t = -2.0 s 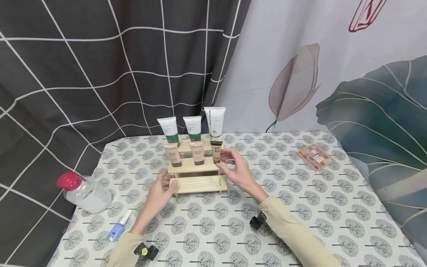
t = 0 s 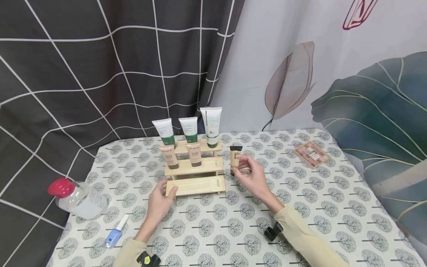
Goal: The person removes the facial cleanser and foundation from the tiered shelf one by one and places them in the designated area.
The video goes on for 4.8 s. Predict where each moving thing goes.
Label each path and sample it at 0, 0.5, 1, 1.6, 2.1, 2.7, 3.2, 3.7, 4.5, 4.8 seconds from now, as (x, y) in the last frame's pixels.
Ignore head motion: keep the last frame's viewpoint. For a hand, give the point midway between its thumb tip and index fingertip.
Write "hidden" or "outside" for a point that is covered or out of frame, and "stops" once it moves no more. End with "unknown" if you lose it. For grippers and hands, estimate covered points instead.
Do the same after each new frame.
small gold and black foundation tube: (235, 159) (236, 171) (234, 178) (235, 183) (237, 184) stops
beige BB cream tube with black cap: (195, 154) (195, 154) (195, 154) (195, 154) (195, 154) (195, 154) (195, 154) (195, 155) (207, 153) (217, 152)
right hand: (238, 166) (239, 179) (238, 186) (238, 188) (241, 177) (226, 161) (205, 155) (199, 156) (212, 154) (221, 153)

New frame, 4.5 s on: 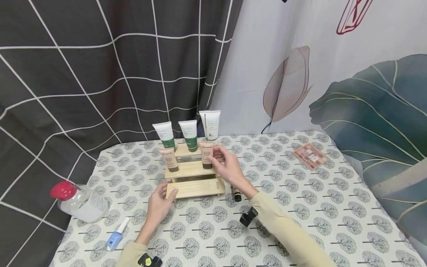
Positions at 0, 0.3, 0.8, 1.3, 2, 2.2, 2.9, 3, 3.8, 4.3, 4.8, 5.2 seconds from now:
beige BB cream tube with black cap: (207, 155) (216, 154) (234, 155) (247, 158) (255, 172) (255, 178) (254, 184) stops
right hand: (212, 156) (221, 155) (239, 156) (253, 159) (262, 173) (262, 178) (261, 185) (262, 184) (249, 164) (222, 155) (191, 159) (175, 161)

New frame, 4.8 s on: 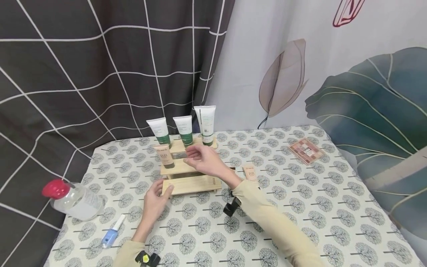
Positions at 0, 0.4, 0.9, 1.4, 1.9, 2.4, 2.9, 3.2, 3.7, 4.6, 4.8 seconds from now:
beige BB cream tube with black cap: (165, 156) (164, 155) (164, 156) (176, 154) (193, 154) (212, 154) (234, 155) (250, 158) (267, 163) (270, 180) (269, 180)
right hand: (187, 156) (171, 158) (168, 159) (179, 157) (196, 156) (216, 157) (238, 159) (254, 162) (273, 167) (277, 181) (277, 182)

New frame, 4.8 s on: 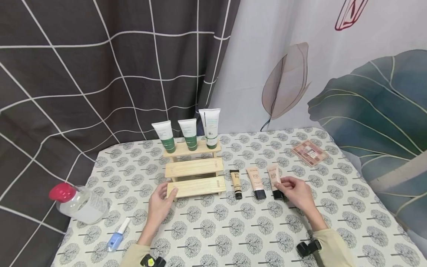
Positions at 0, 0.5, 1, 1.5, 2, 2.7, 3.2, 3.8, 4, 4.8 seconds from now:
large white cleanser tube with green cap: (210, 128) (210, 128) (210, 128) (210, 128) (210, 128) (210, 128) (223, 124) (234, 128) (236, 133) (233, 145)
right hand: (281, 184) (285, 182) (272, 162) (249, 143) (225, 129) (213, 127) (225, 123) (237, 127) (238, 132) (235, 143)

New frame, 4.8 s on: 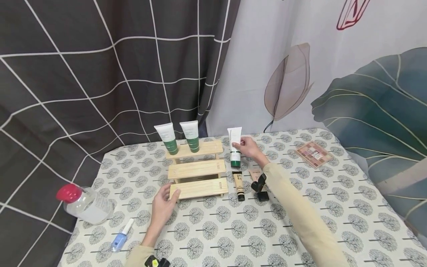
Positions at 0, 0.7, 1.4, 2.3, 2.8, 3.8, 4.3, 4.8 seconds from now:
white and green cleanser tube: (191, 136) (191, 136) (191, 136) (191, 136) (191, 136) (191, 136) (194, 135) (207, 129)
right hand: (238, 144) (238, 147) (240, 150) (240, 136) (225, 128) (196, 142) (198, 141) (210, 134)

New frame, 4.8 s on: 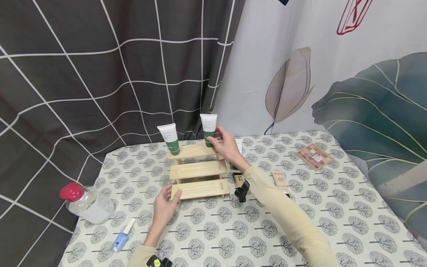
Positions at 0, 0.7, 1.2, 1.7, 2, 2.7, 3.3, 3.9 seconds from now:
white and green cleanser tube: (209, 130) (235, 124) (247, 131) (251, 146) (252, 151) (253, 154) stops
right hand: (212, 134) (236, 129) (250, 137) (256, 148) (257, 153) (257, 155) (260, 153) (244, 133)

